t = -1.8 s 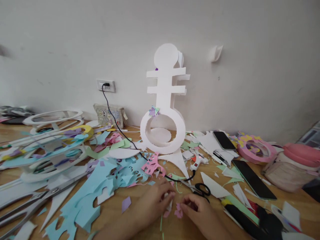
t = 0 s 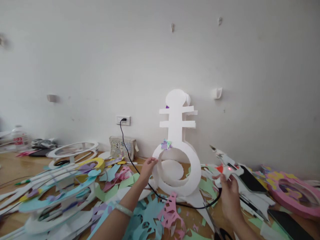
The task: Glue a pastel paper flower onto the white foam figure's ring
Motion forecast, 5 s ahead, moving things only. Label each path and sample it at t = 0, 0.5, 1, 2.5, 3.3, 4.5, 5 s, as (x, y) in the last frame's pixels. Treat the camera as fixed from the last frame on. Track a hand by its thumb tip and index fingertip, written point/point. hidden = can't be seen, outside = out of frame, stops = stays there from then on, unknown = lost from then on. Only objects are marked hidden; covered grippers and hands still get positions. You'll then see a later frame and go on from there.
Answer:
white hot glue gun: (196, 169) (186, 152) (183, 150) (183, 148) stops
left hand: (158, 158)/(157, 156) (155, 163)/(153, 167) (154, 163)/(153, 167) (155, 162)/(153, 167) (152, 161)/(150, 166) stops

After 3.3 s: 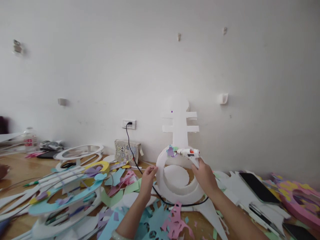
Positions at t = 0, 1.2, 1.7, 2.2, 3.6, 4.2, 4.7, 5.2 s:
white hot glue gun: (190, 154) (189, 154) (189, 153) (190, 152) hidden hidden (176, 215) (177, 219)
translucent glue stick: hidden hidden hidden hidden hidden (142, 149) (119, 146) (152, 174)

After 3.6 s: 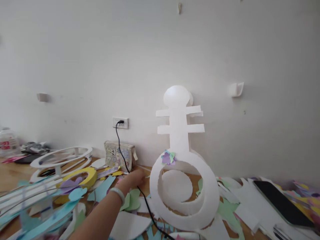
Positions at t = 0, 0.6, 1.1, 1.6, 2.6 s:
translucent glue stick: hidden (134, 155) (60, 177) hidden outside

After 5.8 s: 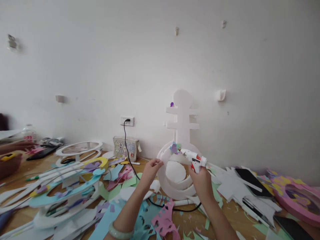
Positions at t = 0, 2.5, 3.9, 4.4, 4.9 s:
small pink paper flower piece: hidden hidden (166, 162) (166, 163) (179, 151)
left hand: (164, 162)/(162, 166) (165, 162)/(164, 167) (168, 164)/(166, 167) (167, 164)/(166, 166) (161, 171)/(164, 164)

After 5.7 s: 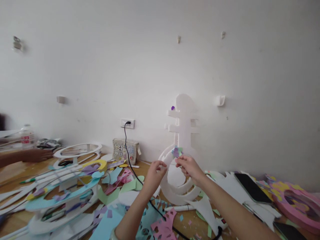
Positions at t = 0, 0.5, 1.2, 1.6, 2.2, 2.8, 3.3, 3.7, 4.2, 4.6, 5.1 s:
small pink paper flower piece: (177, 161) (168, 166) (168, 168) (169, 168) (181, 153) stops
left hand: (165, 169)/(166, 168) (167, 168)/(167, 170) (166, 169)/(167, 172) (167, 169)/(168, 172) (161, 173)/(163, 162) stops
right hand: (176, 160)/(177, 162) (167, 166)/(169, 169) (170, 169)/(169, 170) (169, 170)/(168, 171) (182, 152)/(181, 155) stops

